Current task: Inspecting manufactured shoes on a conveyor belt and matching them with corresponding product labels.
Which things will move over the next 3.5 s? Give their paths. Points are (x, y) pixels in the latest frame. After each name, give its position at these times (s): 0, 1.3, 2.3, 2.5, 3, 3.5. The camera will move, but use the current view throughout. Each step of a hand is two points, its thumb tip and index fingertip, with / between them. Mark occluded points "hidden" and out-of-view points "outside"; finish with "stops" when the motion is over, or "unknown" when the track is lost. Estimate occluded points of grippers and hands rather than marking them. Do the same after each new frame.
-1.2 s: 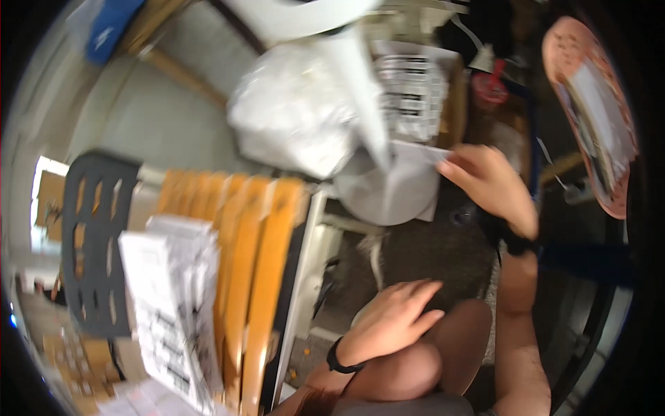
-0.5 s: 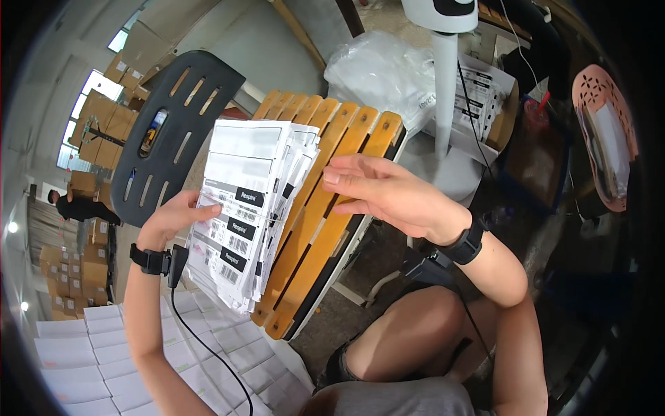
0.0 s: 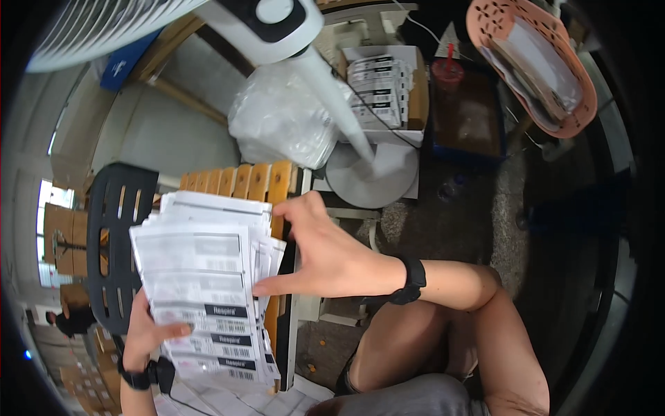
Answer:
stack of white printed barcode label sheets: (205, 289) (241, 280) (447, 131) (423, 91) (403, 87) (411, 87)
left hand: (189, 332)/(169, 285) (166, 316)/(128, 228) (267, 246)/(277, 228) (239, 227)/(254, 222) (258, 135)/(259, 117) (248, 103)/(247, 93)
right hand: (266, 287)/(279, 203) (323, 298)/(319, 214) (498, 160)/(487, 148) (474, 113)/(463, 106) (437, 88)/(429, 87) (445, 86)/(440, 83)

